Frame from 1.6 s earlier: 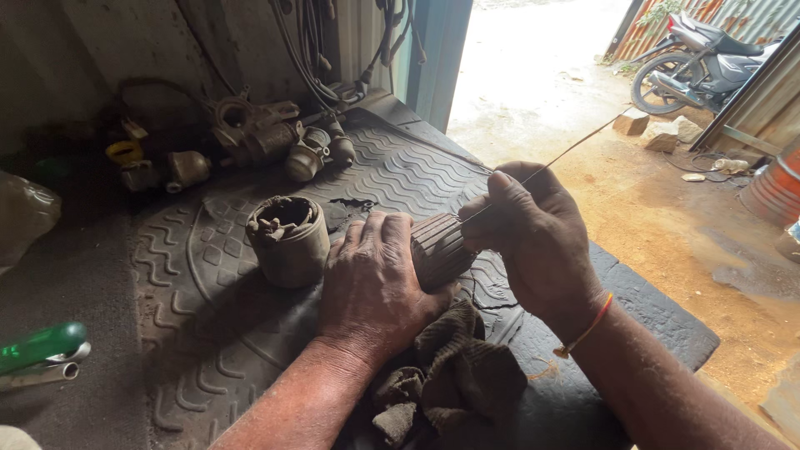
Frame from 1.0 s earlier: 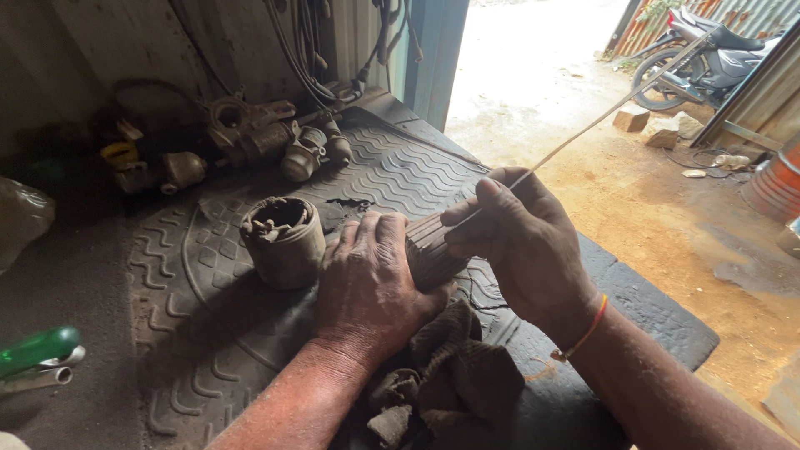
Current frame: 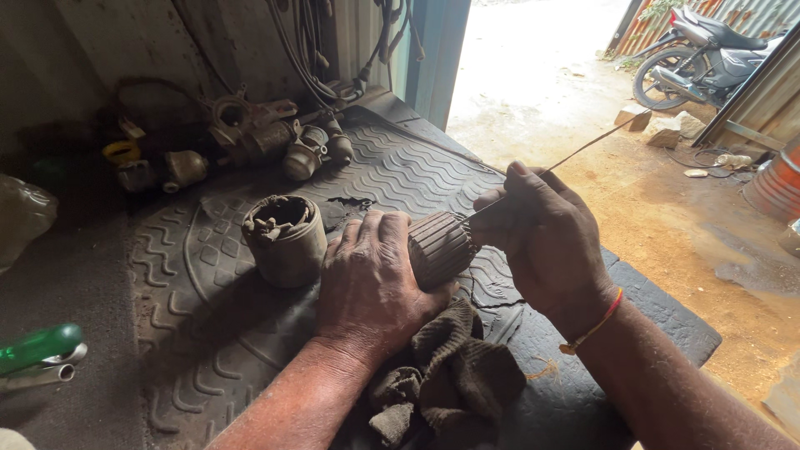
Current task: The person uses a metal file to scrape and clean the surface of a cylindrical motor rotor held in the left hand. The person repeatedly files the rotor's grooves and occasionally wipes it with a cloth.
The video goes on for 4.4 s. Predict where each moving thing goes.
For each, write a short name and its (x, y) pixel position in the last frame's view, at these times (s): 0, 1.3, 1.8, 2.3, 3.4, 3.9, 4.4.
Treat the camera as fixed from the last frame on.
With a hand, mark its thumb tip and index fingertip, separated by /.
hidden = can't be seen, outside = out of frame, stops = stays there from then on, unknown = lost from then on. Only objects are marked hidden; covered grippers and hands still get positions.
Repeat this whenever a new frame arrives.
long thin metal hacksaw blade: (590, 144) (591, 146) (571, 142) (587, 147) (577, 132) stops
right hand: (524, 169)/(506, 178) (527, 171)/(508, 174) (503, 177)/(492, 183) (515, 173)/(497, 181) (505, 177)/(490, 175) (493, 182)/(479, 183) (494, 184)/(483, 184)

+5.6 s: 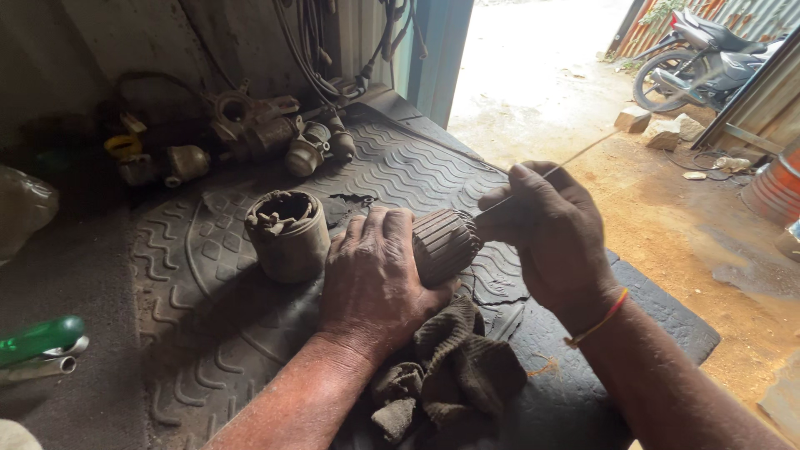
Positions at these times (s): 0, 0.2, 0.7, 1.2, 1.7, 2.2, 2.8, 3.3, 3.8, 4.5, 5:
long thin metal hacksaw blade: (595, 144) (569, 132) (618, 141) (607, 138) (601, 129) (633, 138) (626, 138) (610, 137) (603, 134) (598, 133) (568, 134)
right hand: (522, 171)/(510, 170) (493, 186)/(481, 187) (539, 164)/(526, 165) (532, 167)/(516, 168) (514, 176)/(500, 175) (549, 166)/(537, 155) (536, 169)/(525, 160) (527, 173)/(516, 167) (514, 174)/(503, 171) (508, 177)/(497, 175) (491, 188)/(480, 185)

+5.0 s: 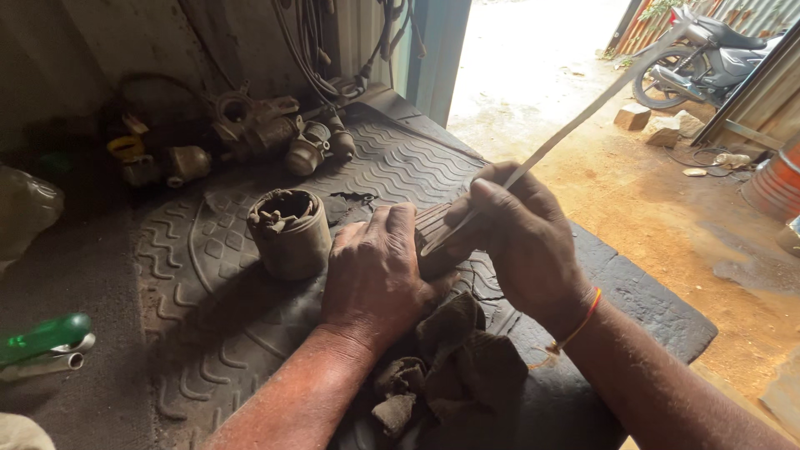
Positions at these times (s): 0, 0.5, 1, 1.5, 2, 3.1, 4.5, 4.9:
long thin metal hacksaw blade: (565, 130) (623, 132) (616, 134) (607, 134) (584, 128) (599, 143) (607, 150) (620, 153)
right hand: (490, 185)/(479, 182) (538, 165)/(526, 158) (537, 165)/(523, 161) (529, 169)/(517, 163) (510, 171)/(498, 172) (517, 172)/(505, 173) (513, 184)/(498, 182) (522, 178)/(514, 176)

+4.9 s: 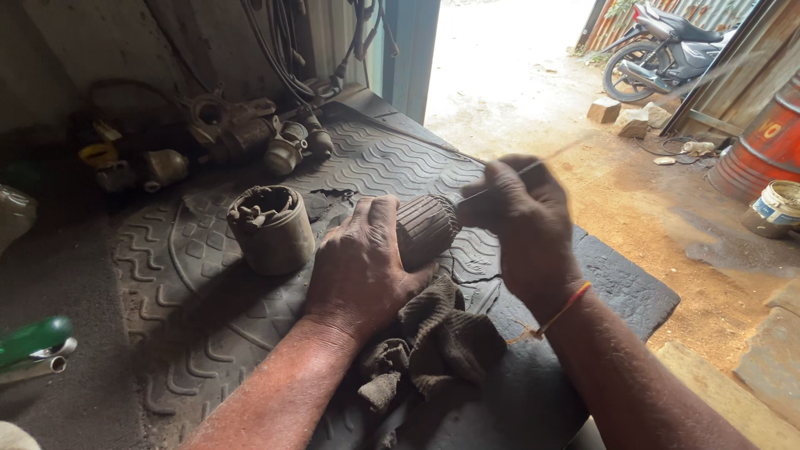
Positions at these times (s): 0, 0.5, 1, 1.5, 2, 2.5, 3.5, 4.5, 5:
long thin metal hacksaw blade: (585, 139) (594, 137) (596, 130) (586, 132) (587, 134) (588, 125) (718, 379) (672, 75) (619, 134)
right hand: (496, 167)/(488, 167) (504, 163)/(494, 163) (499, 167)/(489, 165) (493, 171)/(483, 168) (493, 171)/(481, 171) (481, 192)/(469, 181) (578, 333)/(555, 316) (538, 156)/(517, 157) (504, 183)/(490, 167)

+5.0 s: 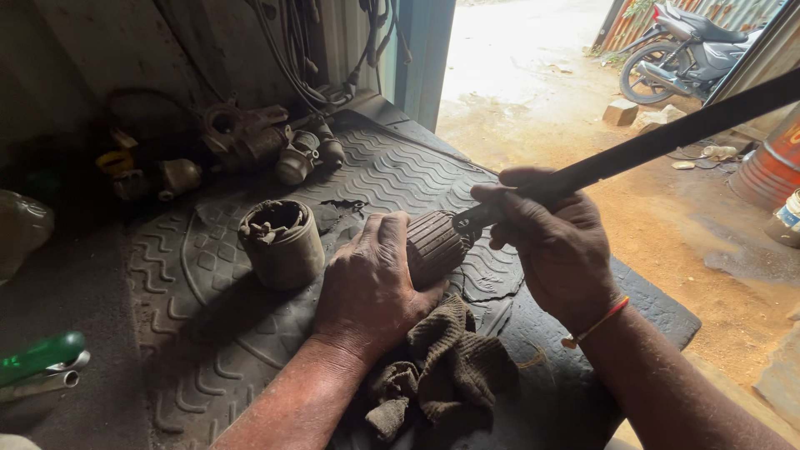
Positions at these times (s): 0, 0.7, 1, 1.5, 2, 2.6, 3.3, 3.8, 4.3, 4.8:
long thin metal hacksaw blade: (638, 150) (636, 162) (640, 158) (627, 154) (629, 152) (637, 157) (645, 153) (640, 175) (639, 163) (627, 147)
right hand: (517, 197)/(503, 180) (504, 208)/(496, 195) (506, 203)/(496, 196) (492, 205)/(482, 198) (491, 203)/(478, 198) (495, 204)/(484, 203) (488, 221)/(477, 206) (513, 211)/(506, 202) (532, 198)/(527, 172) (517, 192)/(514, 176)

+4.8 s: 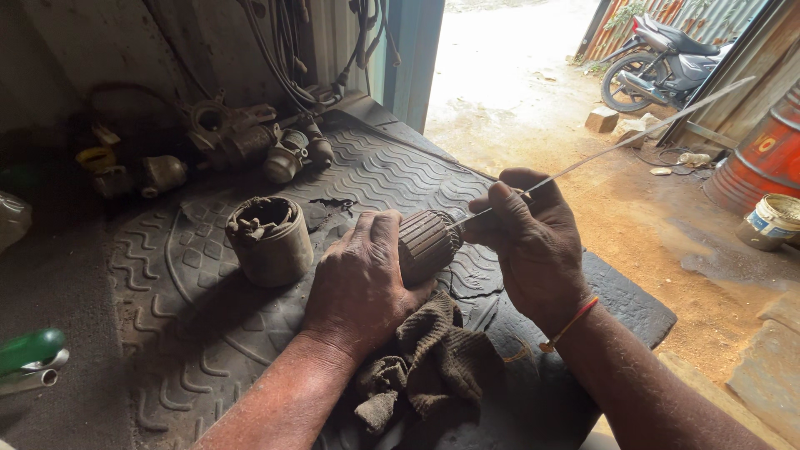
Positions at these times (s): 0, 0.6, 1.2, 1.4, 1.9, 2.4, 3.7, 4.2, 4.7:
grooved cylindrical motor rotor: (425, 245) (422, 245) (423, 244) (424, 243) (424, 244) (422, 245) (421, 230) stops
long thin metal hacksaw blade: (608, 150) (580, 143) (578, 153) (583, 151) (591, 157) (587, 150) (600, 166) (593, 158) (599, 160)
right hand: (503, 192)/(500, 177) (472, 202)/(469, 194) (479, 203)/(478, 196) (484, 198)/(484, 192) (487, 196)/(486, 192) (476, 200)/(479, 196) (501, 188)/(495, 184) (491, 183)/(485, 180) (495, 182)/(490, 180)

